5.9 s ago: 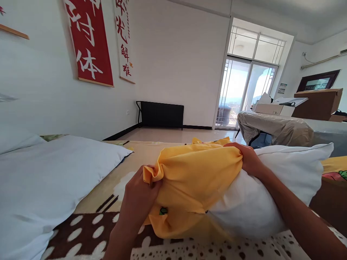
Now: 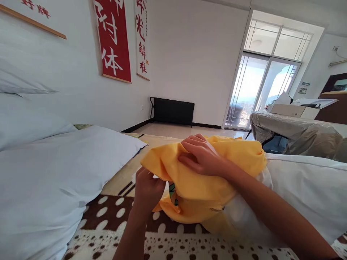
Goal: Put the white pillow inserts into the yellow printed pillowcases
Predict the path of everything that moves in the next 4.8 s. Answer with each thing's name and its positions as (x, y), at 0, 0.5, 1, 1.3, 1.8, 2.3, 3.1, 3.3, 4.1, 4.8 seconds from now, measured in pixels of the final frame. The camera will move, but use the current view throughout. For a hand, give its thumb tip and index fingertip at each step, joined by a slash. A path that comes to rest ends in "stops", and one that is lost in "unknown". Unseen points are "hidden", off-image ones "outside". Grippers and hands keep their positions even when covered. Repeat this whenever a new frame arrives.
white pillow insert: (282, 188) (285, 190) (282, 189) (282, 188) (282, 188) (283, 189) (280, 190) (280, 187) (279, 187) (292, 190)
left hand: (165, 172)/(163, 179) (172, 169)/(170, 173) (174, 168)/(170, 156) (173, 175)/(168, 162) (162, 167)/(159, 170) (160, 167)/(158, 156) (165, 164)/(162, 159) (166, 166)/(166, 168) (165, 165)/(166, 156) (154, 154)/(152, 158)
right hand: (181, 155)/(189, 160) (180, 151)/(183, 152) (185, 148)/(181, 153) (183, 148)/(182, 151) (182, 148)/(178, 151) (174, 161)/(174, 164) (180, 159)/(181, 163) (185, 151)/(183, 155) (181, 154)/(177, 159) (207, 134)/(214, 143)

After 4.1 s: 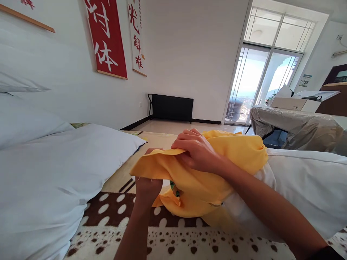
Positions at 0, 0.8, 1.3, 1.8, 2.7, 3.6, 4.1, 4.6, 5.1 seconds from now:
yellow bunny-print pillowcase: (203, 182) (200, 173) (204, 199) (202, 186) (200, 177) (202, 185) (199, 183) (200, 184) (204, 181)
white pillow insert: (279, 182) (292, 184) (288, 185) (283, 185) (278, 183) (277, 182) (278, 182) (277, 182) (281, 181)
left hand: (162, 163)/(163, 153) (150, 152)/(148, 155) unknown
right hand: (178, 151)/(175, 156) (205, 130)/(212, 139) (169, 174)/(164, 160) (159, 160)/(167, 163) (183, 144)/(175, 147) (172, 155)/(167, 158) (175, 150)/(169, 153) (177, 150)/(170, 157) (178, 157)/(187, 162)

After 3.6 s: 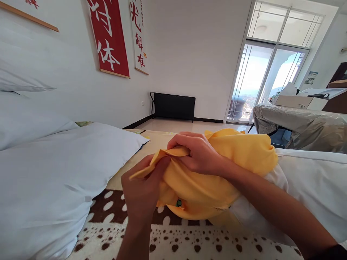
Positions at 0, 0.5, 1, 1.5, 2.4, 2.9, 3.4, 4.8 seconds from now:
yellow bunny-print pillowcase: (206, 184) (203, 183) (204, 183) (208, 181) (209, 177) (205, 184) (209, 187) (212, 185)
left hand: (166, 158)/(160, 160) (160, 155)/(156, 161) (168, 160)/(159, 162) (160, 160)/(157, 158) (175, 168)/(171, 174) unknown
right hand: (175, 154)/(171, 157) (179, 149)/(172, 152) (180, 149)/(173, 156) (181, 156)/(190, 161) (188, 138)/(183, 136) (177, 149)/(172, 147) (182, 156)/(162, 158) (187, 145)/(173, 142)

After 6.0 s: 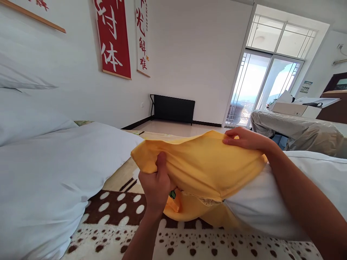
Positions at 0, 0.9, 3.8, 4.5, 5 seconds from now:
yellow bunny-print pillowcase: (205, 170) (190, 170) (151, 165) (173, 152) (182, 147)
white pillow insert: (268, 199) (268, 191) (236, 182) (236, 172) (252, 177)
left hand: (164, 154)/(165, 160) (143, 150)/(137, 162) (219, 210)/(235, 200) (213, 163)/(212, 155) (210, 177)/(214, 161)
right hand: (223, 142)/(229, 147) (244, 143)/(244, 146) (233, 144)/(231, 141) (224, 153)/(223, 149) (234, 146)/(227, 147)

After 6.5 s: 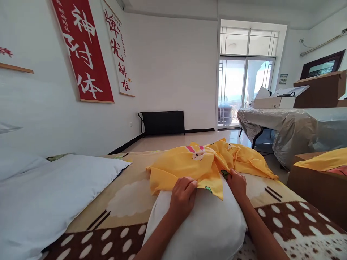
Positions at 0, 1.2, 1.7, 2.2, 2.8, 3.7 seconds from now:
yellow bunny-print pillowcase: (187, 168) (192, 184) (194, 180) (191, 179) (189, 178) (189, 187)
white pillow insert: (198, 217) (211, 226) (203, 223) (196, 224) (191, 221) (190, 231)
left hand: (193, 183)/(198, 184) (150, 212)/(144, 222) (168, 174)/(168, 181) (155, 184)/(152, 184) (173, 184)/(171, 189) (170, 192)/(167, 202)
right hand: (230, 174)/(228, 171) (235, 165)/(232, 169) unknown

